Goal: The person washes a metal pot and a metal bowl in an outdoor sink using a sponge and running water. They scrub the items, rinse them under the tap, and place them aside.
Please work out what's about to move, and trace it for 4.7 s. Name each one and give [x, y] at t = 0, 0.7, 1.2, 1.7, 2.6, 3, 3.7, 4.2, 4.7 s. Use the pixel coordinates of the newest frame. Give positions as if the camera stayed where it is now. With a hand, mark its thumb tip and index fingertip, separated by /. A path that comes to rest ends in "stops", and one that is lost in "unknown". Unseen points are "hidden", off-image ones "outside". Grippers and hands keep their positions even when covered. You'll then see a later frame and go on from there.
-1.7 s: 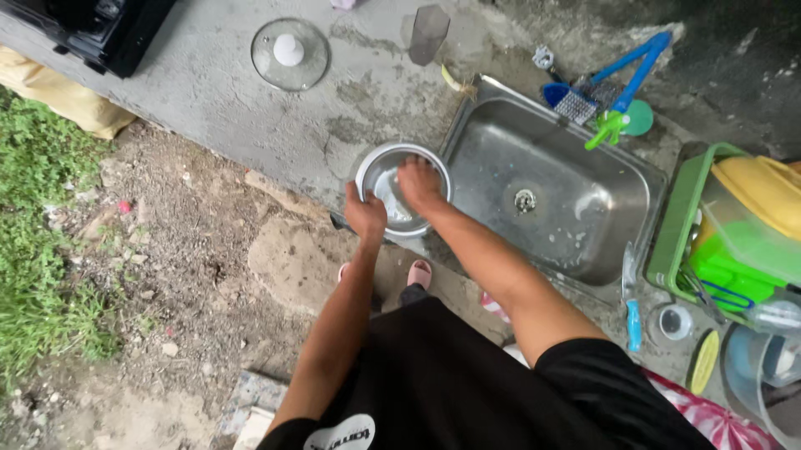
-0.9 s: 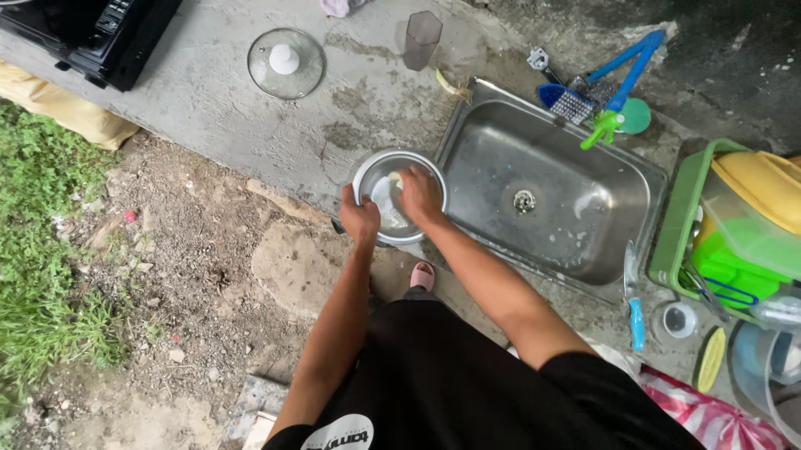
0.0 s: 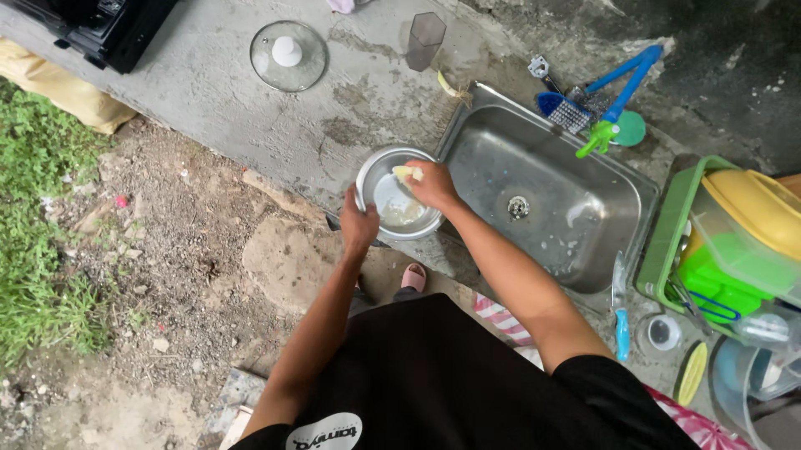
round metal pot: [400, 194] [368, 200] [369, 203] [371, 192] stops
yellow sponge: [405, 174] [384, 208] [370, 229] [368, 211] [366, 214] [377, 206] [376, 218] [370, 209] [377, 221]
left hand: [370, 204]/[352, 183] [349, 165]/[341, 153] [356, 168]/[350, 153] [339, 177]/[329, 166] [340, 172]/[333, 163] [334, 172]/[322, 162] [337, 177]/[330, 170] stops
right hand: [406, 177]/[406, 166] [355, 196]/[347, 184] [376, 231]/[372, 225] [368, 215]/[377, 207] [358, 215]/[365, 198] [359, 188]/[370, 178] [366, 219]/[369, 201] [359, 189]/[363, 184] [365, 216]/[369, 202]

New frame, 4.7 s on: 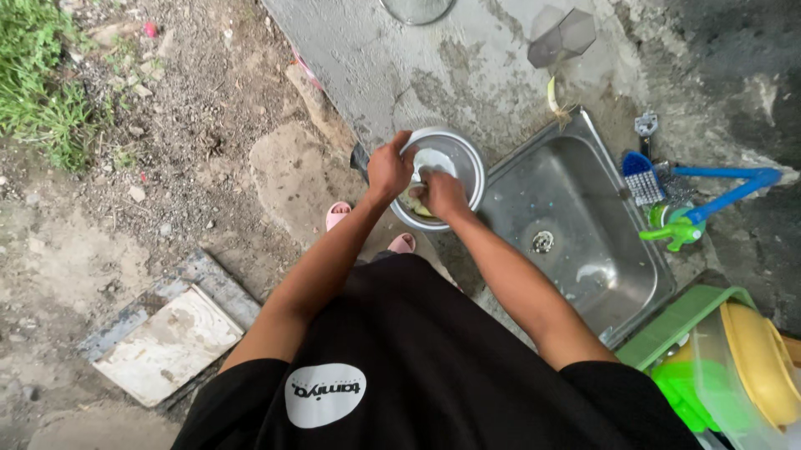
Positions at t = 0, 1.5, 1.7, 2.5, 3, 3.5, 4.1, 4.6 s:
yellow sponge: [421, 204] [424, 204] [426, 205] [419, 201] [427, 201] [435, 200] [416, 182] [421, 178]
right hand: [412, 194]/[422, 182] [410, 191]/[423, 181] [412, 189]/[423, 180] [410, 183]/[421, 175] [408, 180]/[413, 173] [418, 186]/[423, 173] [412, 161]/[419, 152] [414, 161]/[426, 160]

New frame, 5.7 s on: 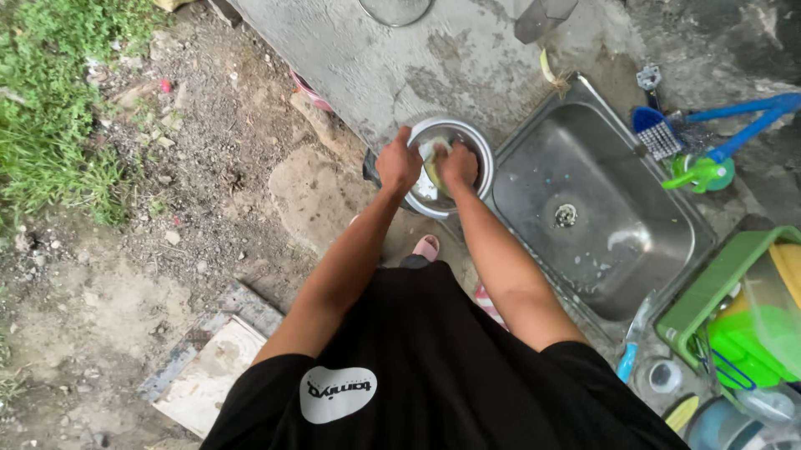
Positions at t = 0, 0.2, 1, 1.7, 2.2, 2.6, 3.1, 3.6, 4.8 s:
yellow sponge: [434, 169] [438, 190] [435, 191] [434, 178] [424, 182] [431, 166] hidden hidden [443, 148]
right hand: [436, 146]/[451, 146] [427, 166]/[443, 165] [425, 167]/[444, 158] [439, 169]/[441, 155] [427, 189]/[421, 167] [436, 163]/[439, 151] [446, 176]/[448, 168] [448, 170]/[449, 170] [446, 152]/[456, 138]

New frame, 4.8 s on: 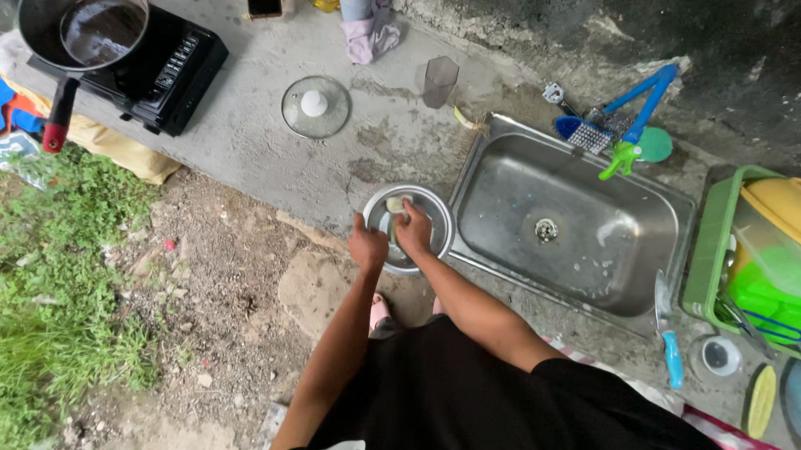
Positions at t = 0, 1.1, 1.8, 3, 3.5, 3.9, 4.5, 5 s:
yellow sponge: [396, 212] [385, 212] [392, 209] [392, 217] stops
right hand: [399, 215]/[404, 200] [387, 236]/[392, 197] [391, 222]/[403, 190] [405, 217]/[404, 188] [401, 220]/[399, 190] [399, 230]/[386, 210] [398, 224]/[398, 189] [399, 225]/[398, 192]

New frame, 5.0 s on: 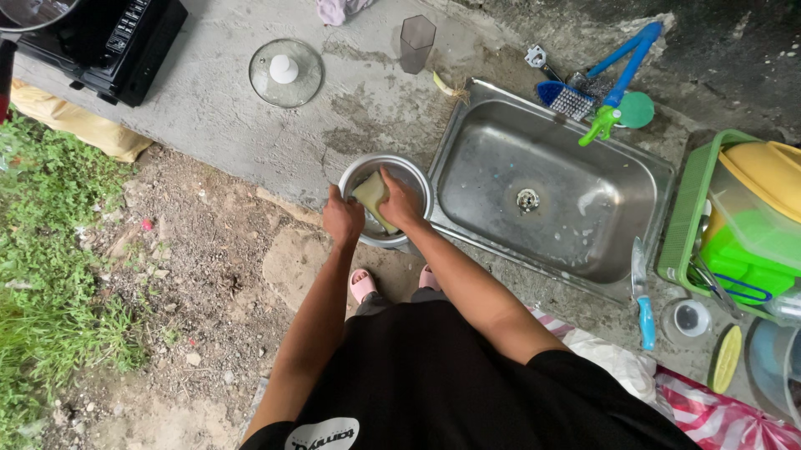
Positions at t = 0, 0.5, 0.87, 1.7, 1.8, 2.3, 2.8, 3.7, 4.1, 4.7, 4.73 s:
yellow sponge: [374, 199] [372, 195] [372, 198] [377, 203] [377, 203] [377, 203] [364, 189] [374, 205] [378, 212] [371, 183] [373, 195]
right hand: [384, 200]/[382, 166] [386, 199]/[380, 161] [381, 189]/[378, 175] [376, 169]/[394, 150] [376, 169]/[395, 151] [393, 159]/[394, 153] [374, 201]/[370, 188] [364, 208]/[359, 203] [373, 208]/[367, 200] [374, 188]/[374, 179] [369, 191]/[370, 185]

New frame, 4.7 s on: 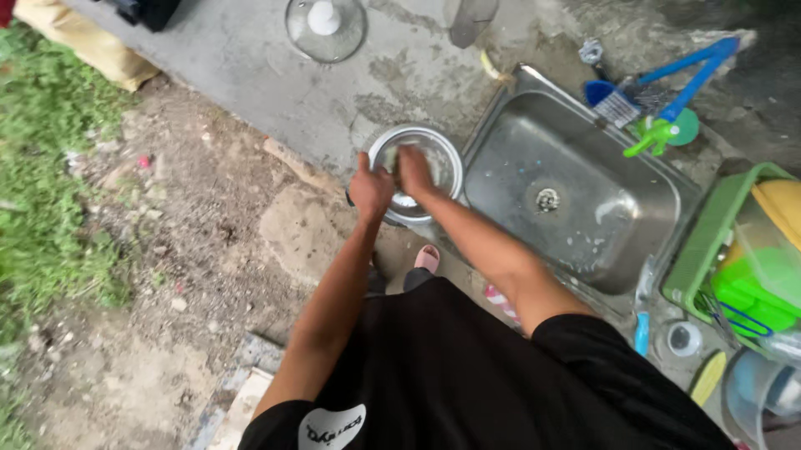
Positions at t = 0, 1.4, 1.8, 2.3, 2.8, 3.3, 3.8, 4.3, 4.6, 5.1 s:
round metal pot: [414, 174] [568, 189] [591, 200] [591, 164] [584, 171] [587, 163] [586, 172] [593, 169] [591, 169] [587, 166]
yellow sponge: [397, 167] [576, 192] [576, 192] [576, 192] [579, 170] [582, 148] [579, 171] [578, 166] [589, 169] [608, 176]
green plastic tap handle: [655, 135] [675, 137] [646, 133] stops
left hand: [379, 166]/[367, 154] [552, 163]/[555, 150] [584, 166]/[585, 156] [564, 145]/[574, 133] [559, 156]/[565, 144] [555, 158]/[555, 143] [556, 163]/[561, 147] stops
right hand: [397, 164]/[399, 157] [667, 156]/[701, 124] [649, 173]/[670, 159] [621, 177]/[612, 184] [565, 173]/[576, 164] [575, 151]/[587, 140] [582, 161]/[592, 171] [587, 148]/[595, 136] [603, 133]/[600, 151] [622, 161]/[631, 158]

